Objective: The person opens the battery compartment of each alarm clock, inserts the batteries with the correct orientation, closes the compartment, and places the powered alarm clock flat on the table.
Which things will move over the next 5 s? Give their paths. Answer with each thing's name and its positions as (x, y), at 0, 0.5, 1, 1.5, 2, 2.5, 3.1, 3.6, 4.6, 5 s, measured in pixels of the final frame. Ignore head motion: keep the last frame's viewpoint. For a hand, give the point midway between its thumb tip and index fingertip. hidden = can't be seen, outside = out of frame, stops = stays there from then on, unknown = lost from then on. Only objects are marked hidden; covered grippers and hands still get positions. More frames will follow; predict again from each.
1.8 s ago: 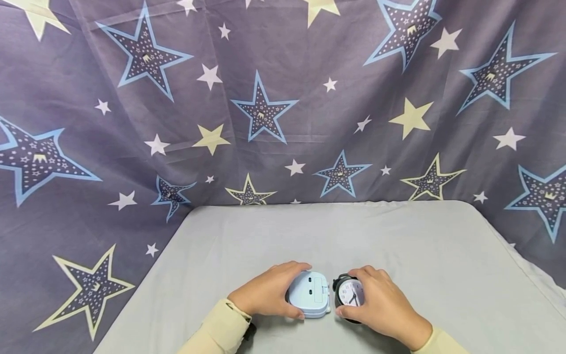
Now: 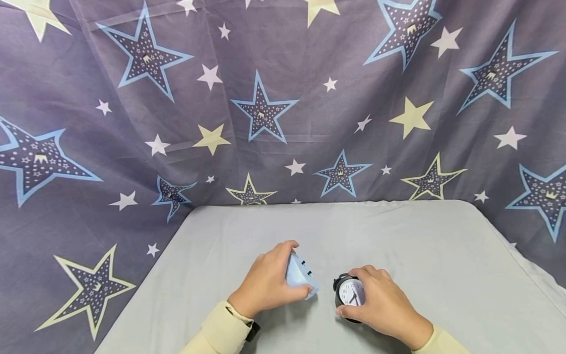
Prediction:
light blue square alarm clock: (300, 276) (297, 271) (295, 269) (295, 269) (296, 269) (295, 273) (292, 273) stops
left hand: (296, 264) (292, 256) (291, 250) (288, 251) (288, 250) (287, 257) (286, 263) (283, 264) stops

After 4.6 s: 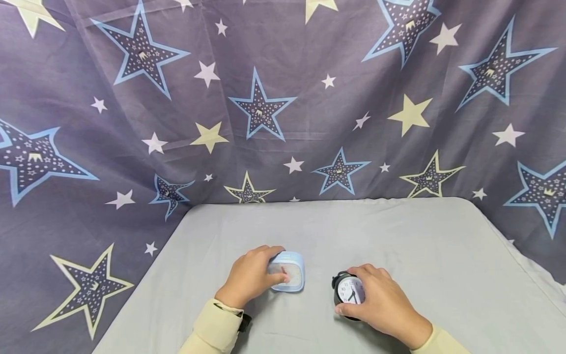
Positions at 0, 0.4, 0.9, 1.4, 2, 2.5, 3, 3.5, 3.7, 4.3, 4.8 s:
left hand: (280, 263) (279, 261) (279, 260) (280, 259) (319, 259) (341, 276) (333, 282) (333, 286) (333, 286) (331, 293) (331, 294)
right hand: (333, 288) (334, 287) (335, 286) (344, 290) (350, 294) (350, 293) (356, 286) (358, 290) stops

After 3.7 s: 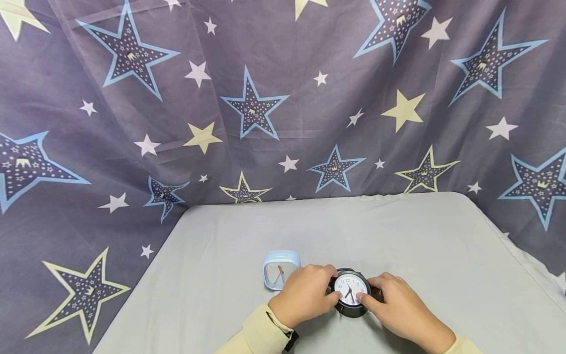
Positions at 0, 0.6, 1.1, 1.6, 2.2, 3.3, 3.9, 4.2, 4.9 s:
black round twin-bell alarm clock: (350, 292) (350, 293) (349, 292) (350, 293) (352, 293) (348, 299) (348, 303) (349, 304) (352, 297)
left hand: (329, 284) (327, 292) (327, 292) (328, 295) (332, 291) (333, 267) (334, 281) stops
right hand: (352, 289) (351, 290) (349, 288) (350, 286) (353, 281) (346, 286) (347, 280) (354, 274) (359, 271)

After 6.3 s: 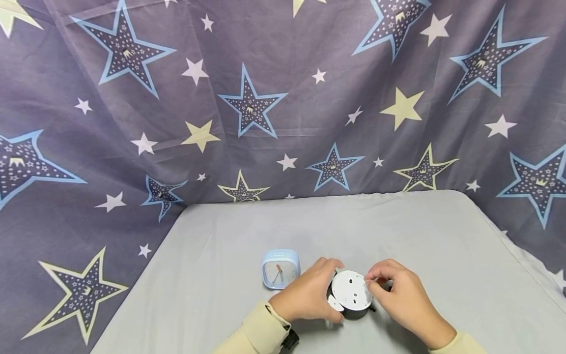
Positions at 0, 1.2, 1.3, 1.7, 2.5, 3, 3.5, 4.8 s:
right hand: (359, 280) (354, 293) (354, 294) (355, 294) (354, 291) (352, 297) (354, 292) (354, 289)

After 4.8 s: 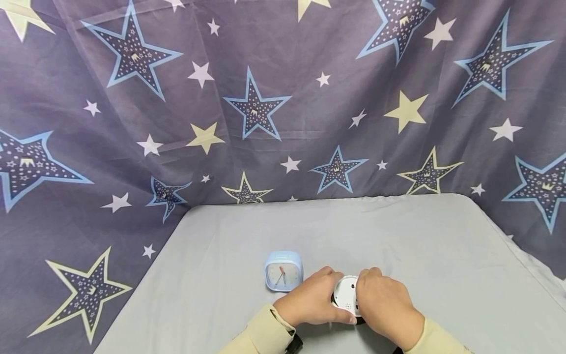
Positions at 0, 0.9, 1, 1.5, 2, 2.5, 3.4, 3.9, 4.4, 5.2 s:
white battery cover: hidden (361, 277) (362, 274) (376, 261) (376, 261) (376, 268) (378, 272) (377, 272) (380, 278) (381, 279)
right hand: (357, 292) (365, 282) (366, 279) (380, 266) (380, 265) (377, 268) (378, 273) (378, 274) (377, 268) (382, 278)

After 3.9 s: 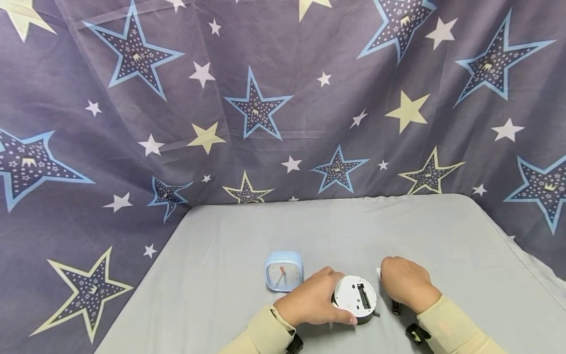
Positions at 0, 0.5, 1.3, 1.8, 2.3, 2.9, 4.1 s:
black AA battery: (395, 307) (395, 307) (395, 307) (395, 307) (396, 307) (398, 307) (380, 280)
right hand: (379, 274) (378, 269) (383, 278) (385, 283) (387, 286) (388, 288) (379, 274)

